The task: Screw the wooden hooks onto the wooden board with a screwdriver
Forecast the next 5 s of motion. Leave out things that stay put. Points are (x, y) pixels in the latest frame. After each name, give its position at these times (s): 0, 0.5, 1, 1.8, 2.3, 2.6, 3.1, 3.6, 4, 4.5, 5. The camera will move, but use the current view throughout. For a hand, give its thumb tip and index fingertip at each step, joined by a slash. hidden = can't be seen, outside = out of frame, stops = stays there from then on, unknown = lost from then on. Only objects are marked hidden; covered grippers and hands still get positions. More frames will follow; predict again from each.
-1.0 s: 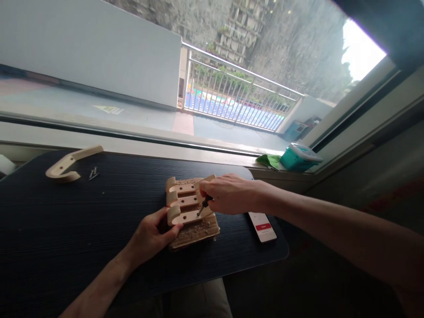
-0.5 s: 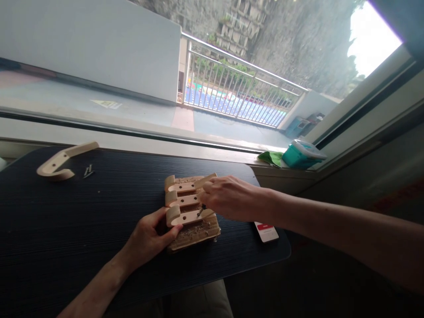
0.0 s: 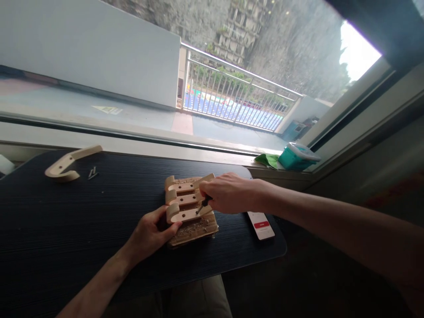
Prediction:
right hand: (210, 198)/(207, 198) (208, 197)/(207, 202) (212, 198)/(211, 199) (203, 192)/(211, 198) (206, 198)/(206, 204) (209, 194)/(209, 200) (208, 197)/(209, 204) (202, 194)/(213, 202) (210, 196)/(208, 200) stops

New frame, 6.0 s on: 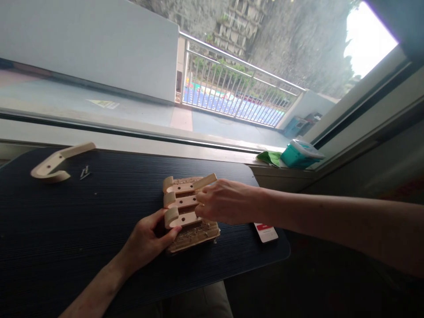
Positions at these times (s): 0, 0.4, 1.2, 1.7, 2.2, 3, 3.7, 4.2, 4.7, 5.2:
black-handled screwdriver: (201, 216) (207, 202) (229, 195) (232, 203) (232, 201) (220, 210) (202, 212) stops
right hand: (203, 211)/(210, 215) (206, 197)/(216, 202) (222, 200)/(219, 199) (222, 208)/(222, 202) (222, 206)/(222, 201) (221, 214)/(214, 213) (208, 209)/(211, 214) (212, 202)/(211, 210) (207, 209)/(204, 207) (209, 203)/(213, 209)

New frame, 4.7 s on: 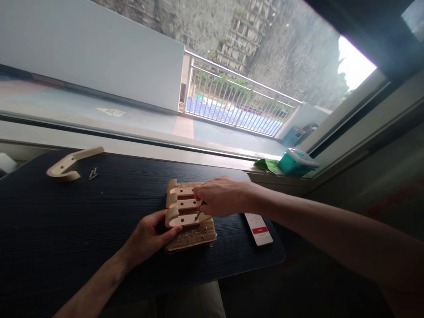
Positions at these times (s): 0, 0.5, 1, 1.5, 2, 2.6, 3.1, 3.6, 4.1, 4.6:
right hand: (204, 207)/(202, 205) (206, 201)/(209, 207) (210, 204)/(209, 210) (206, 207)/(208, 209) (206, 209)/(205, 215) (202, 205)/(203, 214) (206, 206)/(206, 205) (207, 212)/(202, 217) (193, 213)/(198, 204) (203, 210)/(206, 213)

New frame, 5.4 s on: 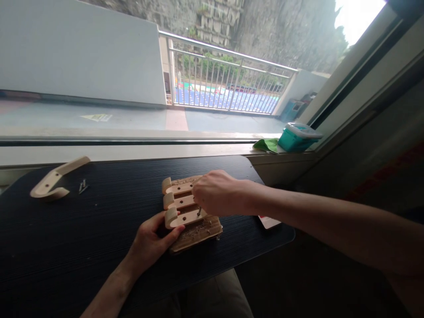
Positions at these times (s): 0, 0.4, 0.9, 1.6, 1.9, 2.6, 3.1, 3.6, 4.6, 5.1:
right hand: (199, 201)/(201, 204) (207, 199)/(204, 204) (204, 208)/(207, 206) (202, 202)/(208, 205) (207, 203)/(204, 202) (203, 203)/(205, 204) (206, 202)/(208, 209) (201, 200)/(206, 201) (205, 203)/(203, 209) (198, 197)/(203, 196)

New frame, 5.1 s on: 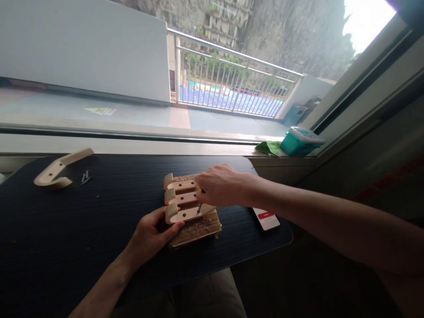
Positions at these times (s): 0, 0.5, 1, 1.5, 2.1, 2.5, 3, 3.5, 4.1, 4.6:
black-handled screwdriver: (201, 201) (200, 211) (203, 202) (201, 206) (202, 206) (202, 207) (202, 208) (202, 210) (202, 207) (204, 206)
right hand: (200, 194)/(205, 194) (200, 200)/(206, 209) (206, 195)/(207, 198) (205, 200)/(209, 205) (201, 205)/(210, 213) (204, 199)/(204, 202) (201, 201)/(209, 211) (200, 203)/(207, 203) (203, 201)/(207, 206) (211, 200)/(209, 205)

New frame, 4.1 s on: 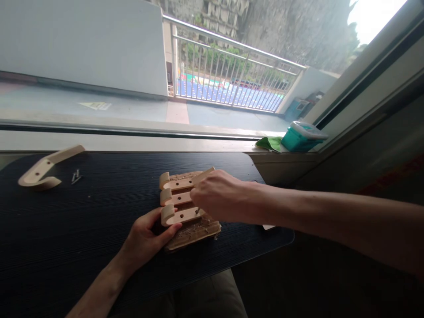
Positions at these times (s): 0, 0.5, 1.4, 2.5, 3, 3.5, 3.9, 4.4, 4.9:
black-handled screwdriver: (199, 209) (201, 208) (197, 216) (228, 191) (227, 191) (220, 212) (218, 213) (227, 208) (233, 195)
left hand: (179, 224)/(177, 210) (179, 224)/(177, 211) (178, 224)/(177, 210) (177, 226)/(172, 211) (178, 222)/(173, 210) (176, 222)/(174, 212) (175, 223)/(173, 212) (174, 224)/(171, 215) (104, 225)/(108, 217)
right hand: (200, 203)/(205, 208) (209, 202)/(207, 207) (199, 201)/(203, 212) (217, 193)/(217, 198) (219, 194)/(217, 197) (212, 217)/(211, 203) (211, 219)/(210, 208) (232, 214)/(229, 207) (231, 203)/(231, 195)

